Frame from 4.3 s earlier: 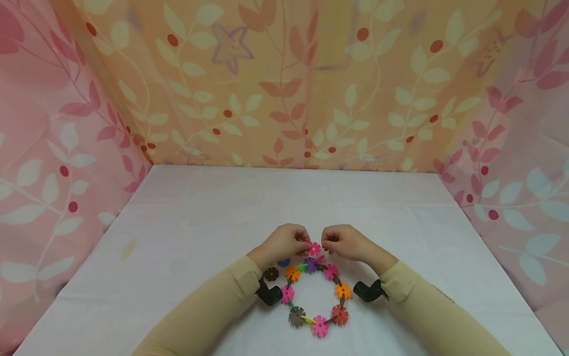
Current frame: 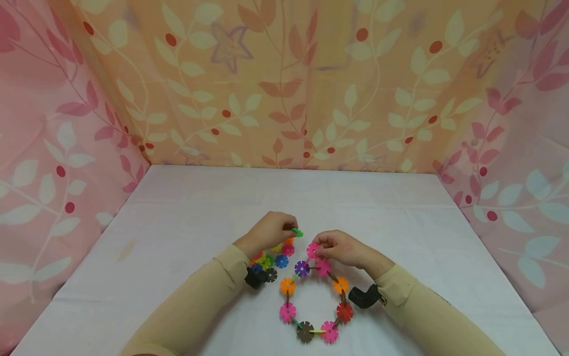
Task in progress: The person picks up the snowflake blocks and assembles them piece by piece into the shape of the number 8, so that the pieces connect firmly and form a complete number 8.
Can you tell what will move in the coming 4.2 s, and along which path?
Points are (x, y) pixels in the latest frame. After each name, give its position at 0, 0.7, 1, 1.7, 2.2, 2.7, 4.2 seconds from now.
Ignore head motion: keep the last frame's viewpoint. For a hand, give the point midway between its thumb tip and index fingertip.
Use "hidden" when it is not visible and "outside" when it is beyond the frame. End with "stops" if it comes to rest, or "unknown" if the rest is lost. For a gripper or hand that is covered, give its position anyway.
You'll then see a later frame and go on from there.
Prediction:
green snowflake block: (297, 232) (304, 240) (305, 243) (307, 242) (307, 241) (309, 244) (307, 247)
left hand: (296, 238) (305, 242) (305, 245) (305, 243) (307, 240) (309, 244) (305, 246)

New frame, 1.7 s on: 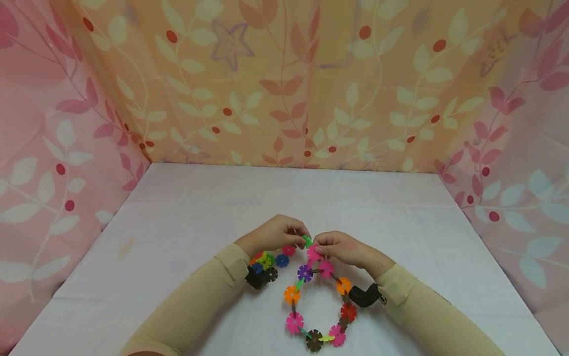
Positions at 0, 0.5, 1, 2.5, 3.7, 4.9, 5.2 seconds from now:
pink snowflake block: (288, 250) (288, 250) (288, 250) (288, 250) (291, 250) (298, 246) (301, 239)
left hand: (306, 243) (308, 239) (310, 243) (306, 246) (290, 255) (300, 242) (301, 234)

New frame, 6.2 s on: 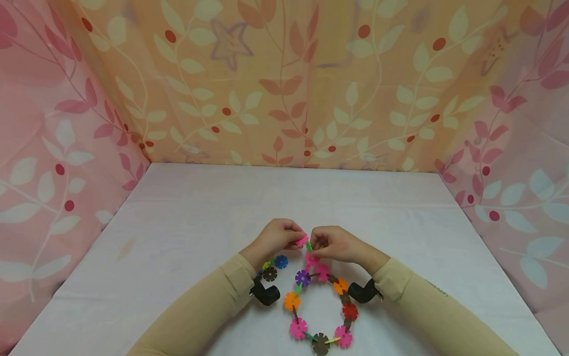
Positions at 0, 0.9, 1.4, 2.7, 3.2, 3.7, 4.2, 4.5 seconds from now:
ring of multicolored snowflake blocks: (321, 308) (335, 299) (348, 284) (349, 280) (349, 277) (348, 277) (352, 282) (353, 282)
blue snowflake block: (281, 261) (281, 261) (281, 261) (281, 261) (281, 261) (281, 261) (282, 262) (289, 247)
left hand: (304, 236) (300, 233) (297, 237) (297, 245) (298, 244) (288, 247) (281, 265) (288, 255)
right hand: (311, 254) (312, 248) (312, 247) (310, 247) (309, 246) (308, 244) (300, 243) (301, 244)

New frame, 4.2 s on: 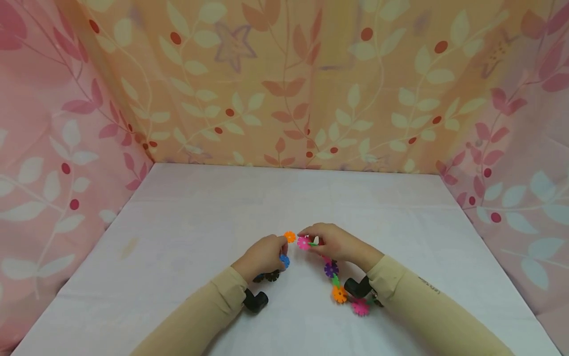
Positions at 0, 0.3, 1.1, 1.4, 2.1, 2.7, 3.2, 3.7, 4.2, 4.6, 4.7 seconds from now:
blue snowflake block: (284, 261) (291, 246) (294, 243) (293, 243) (294, 245) (294, 243) (295, 244) (295, 241) (300, 239) (294, 247) (294, 251)
left hand: (283, 265) (290, 255) (294, 248) (293, 249) (295, 254) (294, 252) (293, 250) (291, 245) (271, 264) (302, 245) (304, 245)

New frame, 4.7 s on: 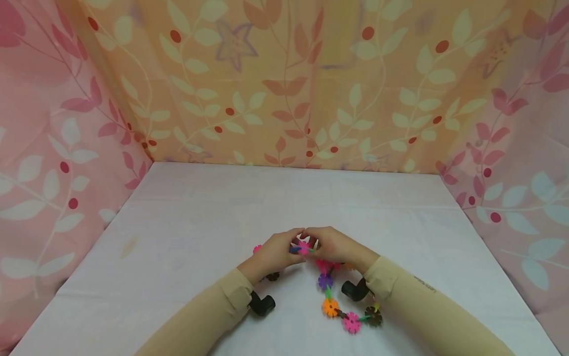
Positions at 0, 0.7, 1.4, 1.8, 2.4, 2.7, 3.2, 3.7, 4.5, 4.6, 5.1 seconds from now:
pink snowflake block: (322, 265) (318, 266) (317, 263) (319, 266) (318, 264) (319, 265) (319, 262) (319, 260) (326, 253) (329, 253) (333, 254)
green snowflake block: (312, 251) (308, 256) (308, 254) (309, 257) (307, 252) (306, 254) (307, 252) (309, 246) (320, 241) (323, 241) (329, 244)
pink snowflake block: (303, 248) (297, 247) (297, 248) (300, 250) (298, 248) (298, 250) (300, 252) (301, 245) (313, 237) (317, 236) (325, 237)
blue snowflake block: (294, 250) (290, 248) (289, 245) hidden hidden hidden hidden (293, 249) (303, 238) (307, 235) (317, 232)
left hand: (304, 245) (301, 250) (303, 247) (302, 248) (300, 246) (299, 247) (297, 249) (299, 233) (318, 292) (316, 290) (301, 269)
right hand: (303, 250) (316, 261) (312, 256) (310, 260) (310, 260) (309, 259) (310, 256) (310, 252) (317, 241) (320, 241) (323, 237)

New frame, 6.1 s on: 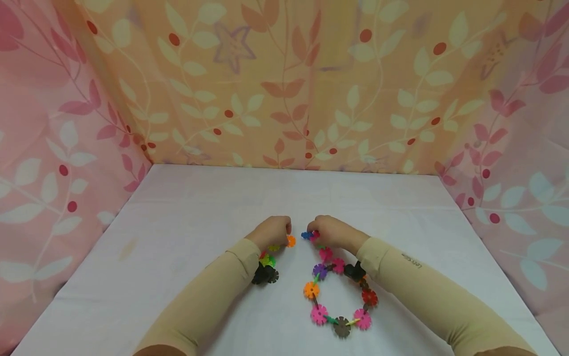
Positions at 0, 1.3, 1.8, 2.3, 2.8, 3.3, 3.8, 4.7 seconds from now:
ring of multicolored snowflake blocks: (340, 296) (340, 300) (340, 300) (341, 300) (341, 301) (342, 301) (342, 302) (342, 307)
orange snowflake block: (291, 241) (293, 233) (294, 235) (297, 234) stops
yellow snowflake block: (275, 248) (275, 248) (275, 248) (275, 248) (276, 246) (284, 242) (290, 233) (293, 235)
left hand: (286, 242) (290, 234) (292, 235) (285, 236) (273, 249) (281, 241) (286, 238) (290, 241)
right hand: (310, 241) (305, 240) (305, 239) (307, 237) (297, 237) stops

